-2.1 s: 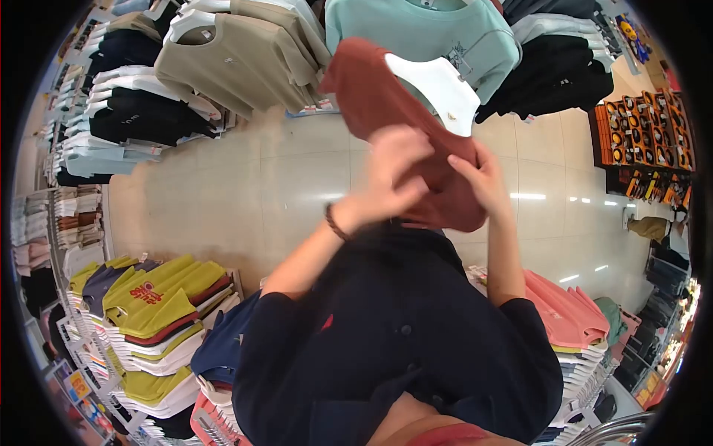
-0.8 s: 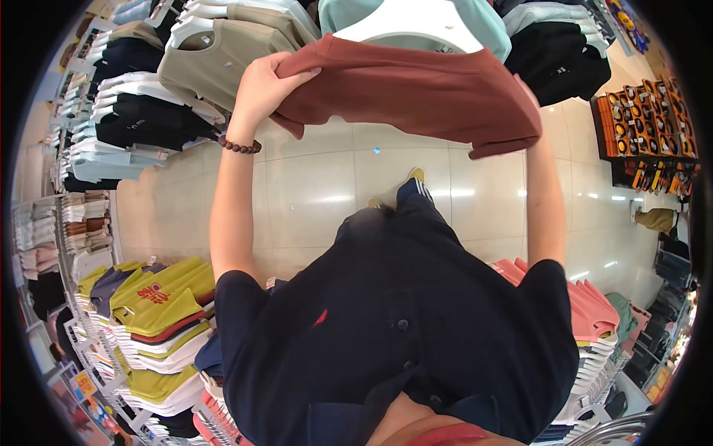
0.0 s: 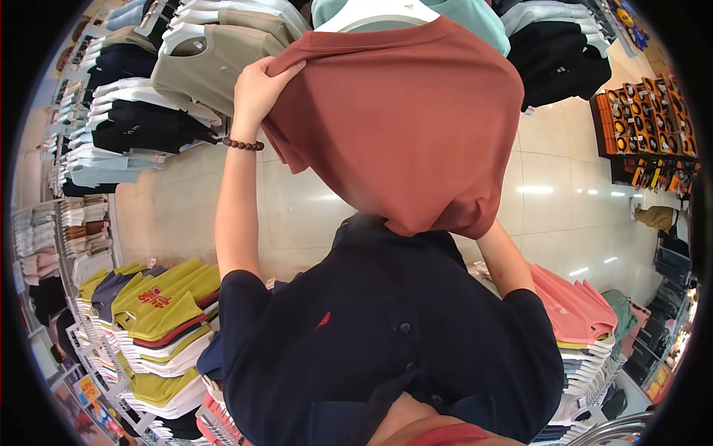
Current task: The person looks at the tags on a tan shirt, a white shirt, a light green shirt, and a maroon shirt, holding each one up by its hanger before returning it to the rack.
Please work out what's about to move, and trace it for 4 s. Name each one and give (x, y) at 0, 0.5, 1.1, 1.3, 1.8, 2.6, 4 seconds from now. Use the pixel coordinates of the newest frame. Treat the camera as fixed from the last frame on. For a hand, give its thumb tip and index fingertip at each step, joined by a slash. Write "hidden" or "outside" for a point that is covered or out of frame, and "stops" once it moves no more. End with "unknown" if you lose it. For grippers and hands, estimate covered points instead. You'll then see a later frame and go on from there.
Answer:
maroon shirt on white hanger: (399, 120) (414, 131) (394, 158) (377, 177) (375, 191) (398, 180) (576, 84)
left hand: (301, 64)/(290, 69) (341, 111)/(329, 98) (398, 151)/(383, 125) (368, 169)/(370, 134) (371, 221)/(365, 209) (357, 166)/(363, 172) (488, 34)/(483, 9)
right hand: (473, 170)/(460, 166) (510, 143)/(505, 120) (379, 191)/(383, 151) (432, 160)/(431, 147) (435, 201)/(433, 210) (444, 166)/(443, 170) (601, 74)/(598, 58)

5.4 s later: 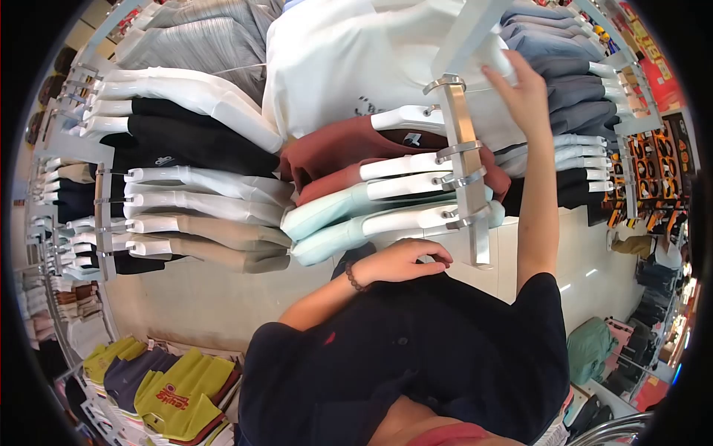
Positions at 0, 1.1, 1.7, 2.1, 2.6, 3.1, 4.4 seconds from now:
white printed shirt on white hanger: (379, 67) (545, 300) (525, 354) (472, 392) (394, 372) (356, 367) (376, 370)
left hand: (441, 270)/(447, 263) (554, 289)/(554, 283) (498, 358)/(506, 350) (438, 382)/(447, 370) (353, 386)/(403, 380) (345, 381)/(378, 374) (367, 365)/(366, 366)
right hand: (486, 69)/(496, 52) (566, 310)/(574, 301) (534, 343)/(539, 331) (505, 389)/(508, 378) (429, 362)/(431, 347) (400, 362)/(397, 345) (407, 366)/(404, 351)

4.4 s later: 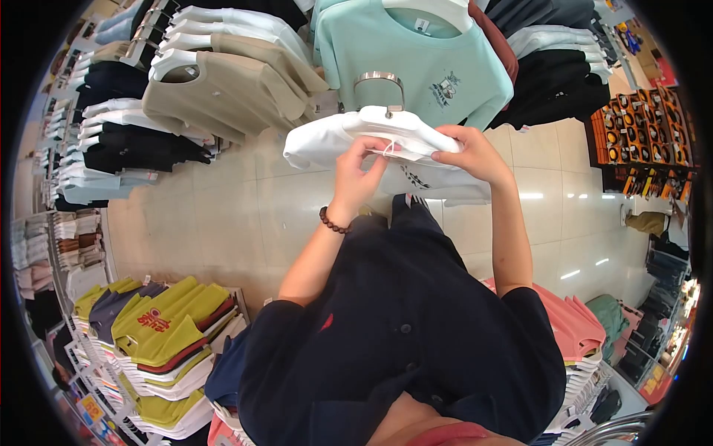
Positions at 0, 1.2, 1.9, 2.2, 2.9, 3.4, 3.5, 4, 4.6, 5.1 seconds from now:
white printed shirt on white hanger: (396, 158) (396, 192) (401, 169) (398, 161) (397, 145) (406, 158) (405, 164) (376, 151) (388, 144) (410, 144)
left hand: (384, 154)/(384, 147) (352, 169)/(348, 179) (411, 205)/(401, 166) (368, 172)/(375, 145) (328, 159)/(323, 149) (309, 199)/(329, 187) (304, 206)/(329, 189) (316, 207)/(343, 189) (320, 194)/(315, 190) (365, 152)/(355, 116)
right hand: (435, 156)/(429, 141) (439, 192)/(432, 174) (404, 183)/(408, 160) (432, 149)/(427, 126) (525, 144)/(484, 111) (470, 117)/(463, 73) (461, 114)/(458, 76) (441, 99)/(444, 86) (445, 100)/(448, 67) (461, 109)/(452, 84)

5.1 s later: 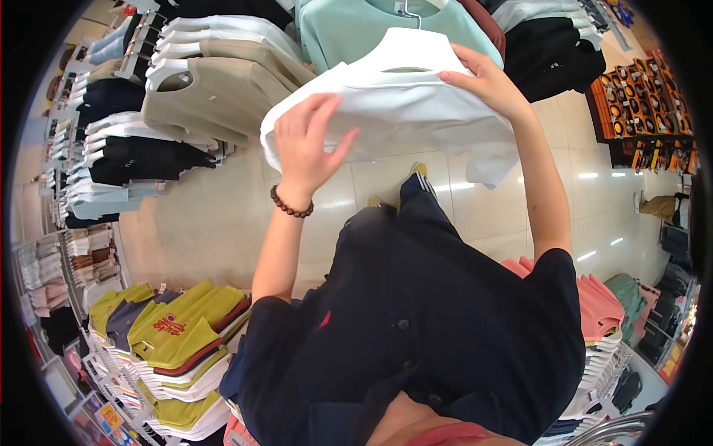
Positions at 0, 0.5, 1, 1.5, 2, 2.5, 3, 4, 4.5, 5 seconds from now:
white printed shirt on white hanger: (396, 117) (391, 130) (385, 115) (377, 133) (400, 173) (390, 188) (392, 183) (417, 180) (523, 125) (587, 86)
left hand: (350, 129)/(334, 93) (325, 100)/(309, 104) (312, 86)/(297, 90) (388, 161)/(368, 133) (355, 199)/(371, 175) (365, 185)/(362, 180) (358, 168)/(357, 176) (386, 156)/(380, 172) (451, 93)/(451, 87) (470, 116)/(466, 116)
right hand: (441, 75)/(430, 54) (451, 103)/(449, 89) (455, 82)/(458, 75) (390, 199)/(392, 168) (460, 131)/(456, 122) (430, 172)/(433, 185) (430, 158)/(431, 166) (450, 187)/(446, 181) (584, 148)/(586, 140) (614, 74)/(616, 69)

